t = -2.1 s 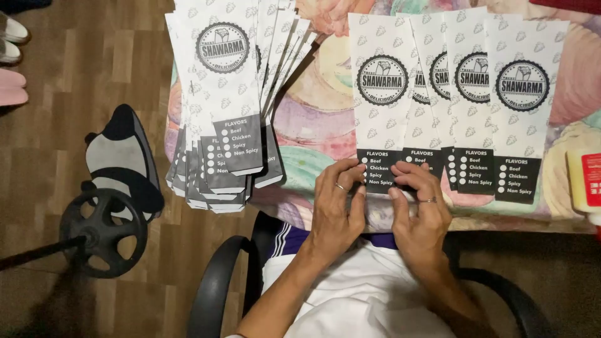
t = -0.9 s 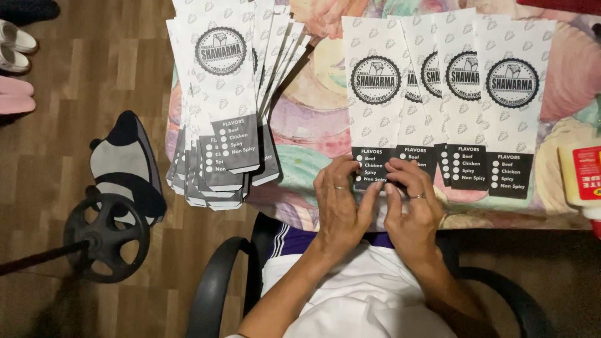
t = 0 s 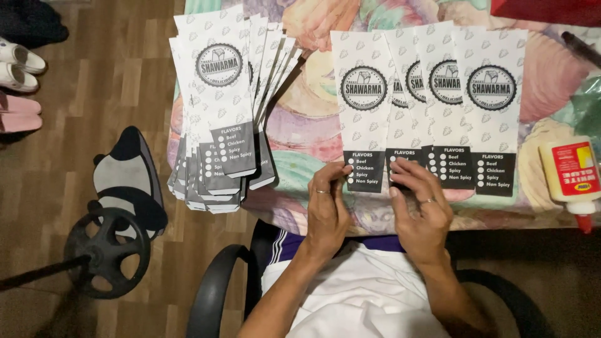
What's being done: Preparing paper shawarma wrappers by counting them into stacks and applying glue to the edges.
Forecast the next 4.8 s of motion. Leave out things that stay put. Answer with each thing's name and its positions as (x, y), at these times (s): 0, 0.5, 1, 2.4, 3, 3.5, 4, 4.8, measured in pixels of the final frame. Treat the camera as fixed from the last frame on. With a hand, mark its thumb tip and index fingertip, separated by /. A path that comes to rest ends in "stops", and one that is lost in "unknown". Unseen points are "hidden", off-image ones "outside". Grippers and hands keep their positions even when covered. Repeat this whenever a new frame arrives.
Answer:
bunch of shawarma wrappers: (427, 109) (422, 109) (420, 110) (416, 87) (360, 120) (371, 118) (368, 106) (386, 114)
left hand: (339, 180)/(342, 168) (361, 163)/(338, 133) (400, 147)/(368, 111) (386, 136)/(368, 112) (389, 165)/(382, 150) (421, 151)/(417, 157) (394, 120)/(420, 154) (432, 122)/(421, 113)
right hand: (392, 183)/(392, 175) (475, 166)/(515, 139) (435, 158)/(476, 130) (453, 106)/(467, 64) (453, 97)/(452, 92) (452, 133)/(455, 111) (448, 136)/(435, 115) outside

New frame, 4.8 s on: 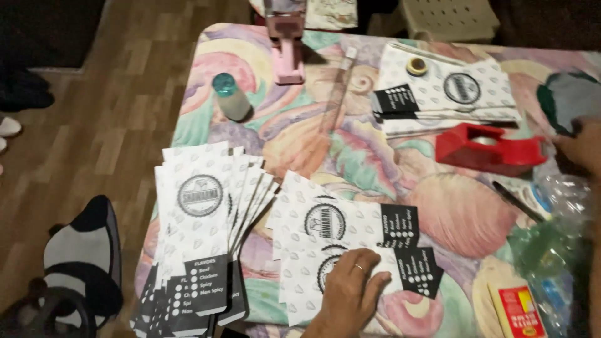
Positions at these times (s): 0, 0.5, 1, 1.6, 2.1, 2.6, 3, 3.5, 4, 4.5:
gray and green cloth: (569, 101) (506, 192) outside outside outside outside outside outside outside outside
left hand: (386, 270)/(377, 257) (381, 259)/(373, 248) (271, 319)/(268, 308) outside outside outside outside outside outside outside/(364, 329)

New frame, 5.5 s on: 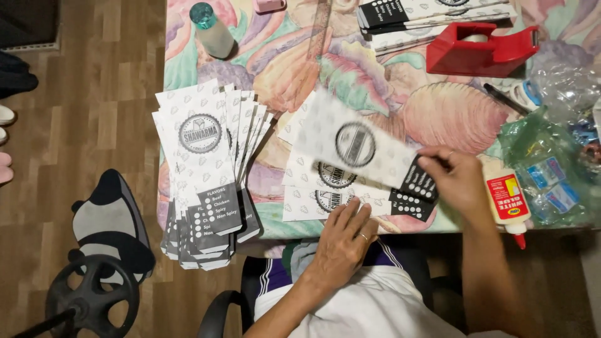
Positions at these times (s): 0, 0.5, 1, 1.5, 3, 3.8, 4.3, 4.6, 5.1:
bunch of shawarma wrappers: (355, 164) (348, 166) (338, 201) (367, 204) (368, 204) (364, 206) stops
left hand: (374, 228)/(373, 221) (372, 233)/(368, 223) (309, 205)/(244, 185) (330, 214)/(303, 183) (329, 213)/(311, 190) (322, 212)/(311, 189) (324, 210)/(308, 189) (322, 211)/(306, 188) (320, 207)/(318, 197)
right hand: (420, 161)/(419, 151) (384, 200)/(398, 176) (405, 199)/(408, 190) (422, 219)/(447, 174) (461, 192)/(450, 184) (454, 197)/(456, 191) (445, 209)/(450, 183) (437, 205)/(440, 193) (435, 206)/(439, 198)

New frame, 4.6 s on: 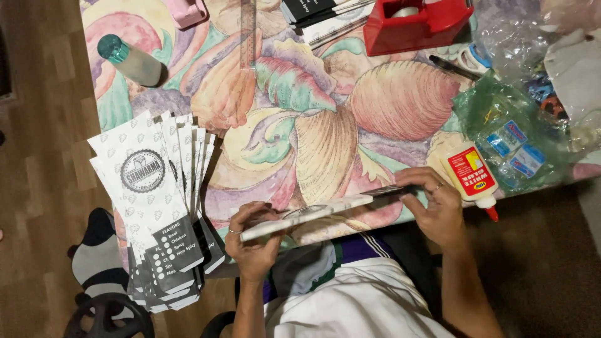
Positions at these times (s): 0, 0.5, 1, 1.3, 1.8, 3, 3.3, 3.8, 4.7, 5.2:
bunch of shawarma wrappers: (324, 211) (325, 210) (294, 267) (278, 261) (265, 260) (368, 238) (371, 127) (289, 58) (234, 65) (237, 69)
shawarma wrapper: hidden hidden hidden hidden hidden hidden (145, 176) (145, 176) (132, 182) (300, 139)
left hand: (283, 224)/(259, 204) (278, 220)/(272, 213) (362, 289)/(365, 280) (365, 316)/(345, 309) (339, 297)/(332, 279) (288, 252)/(279, 253) (170, 232)/(161, 230) (203, 218)/(152, 208) (167, 233)/(167, 233) (300, 192)/(288, 189)
right hand: (400, 193)/(401, 180) (399, 195)/(399, 187) (410, 277)/(409, 263) (367, 287)/(375, 285) (342, 263)/(352, 269) (430, 208)/(416, 193) (441, 125)/(448, 114) (347, 50)/(351, 34) (289, 78)/(285, 62) (329, 181)/(333, 158)

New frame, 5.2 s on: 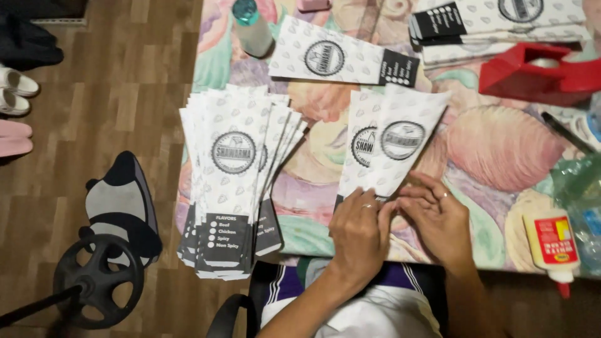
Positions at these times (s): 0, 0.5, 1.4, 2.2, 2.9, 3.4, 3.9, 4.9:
shawarma wrapper: (399, 148) (451, 148) (448, 161) (447, 168) (445, 171) (502, 169) stops
shawarma wrapper: (362, 155) (381, 157) (394, 159) (394, 159) (393, 160) (444, 166) (438, 169) (437, 169)
left hand: (388, 201)/(374, 193) (372, 207)/(388, 188) (445, 259)/(445, 242) (449, 249)/(445, 241) (392, 245)/(423, 219) (430, 251)/(444, 234) (432, 256)/(430, 248) (424, 246)/(429, 243)
right hand: (406, 198)/(413, 175) (439, 185)/(459, 166) (442, 260)/(447, 248) (454, 248)/(457, 246) (450, 252)/(445, 237) (468, 255)/(468, 247) (435, 256)/(438, 249) (441, 246)/(443, 242)

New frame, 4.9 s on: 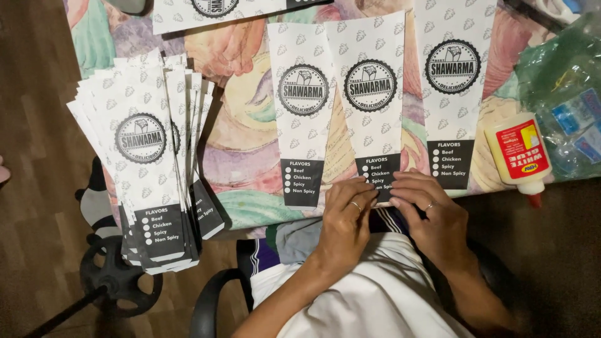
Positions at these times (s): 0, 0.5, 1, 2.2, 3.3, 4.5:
shawarma wrapper: (372, 109) (374, 109) (404, 102) stops
shawarma wrapper: (302, 113) (303, 115) (346, 117) (349, 116) (354, 117) (347, 115)
left hand: (373, 199)/(377, 195) (299, 219)/(319, 177) (369, 203)/(363, 190) (353, 203)/(358, 198) (384, 207)/(396, 196) (193, 185)/(176, 153)
right hand: (391, 195)/(391, 190) (383, 202)/(374, 191) (392, 202)/(390, 189) (382, 196)/(378, 199) (520, 177)/(540, 167) (540, 153)/(549, 144)

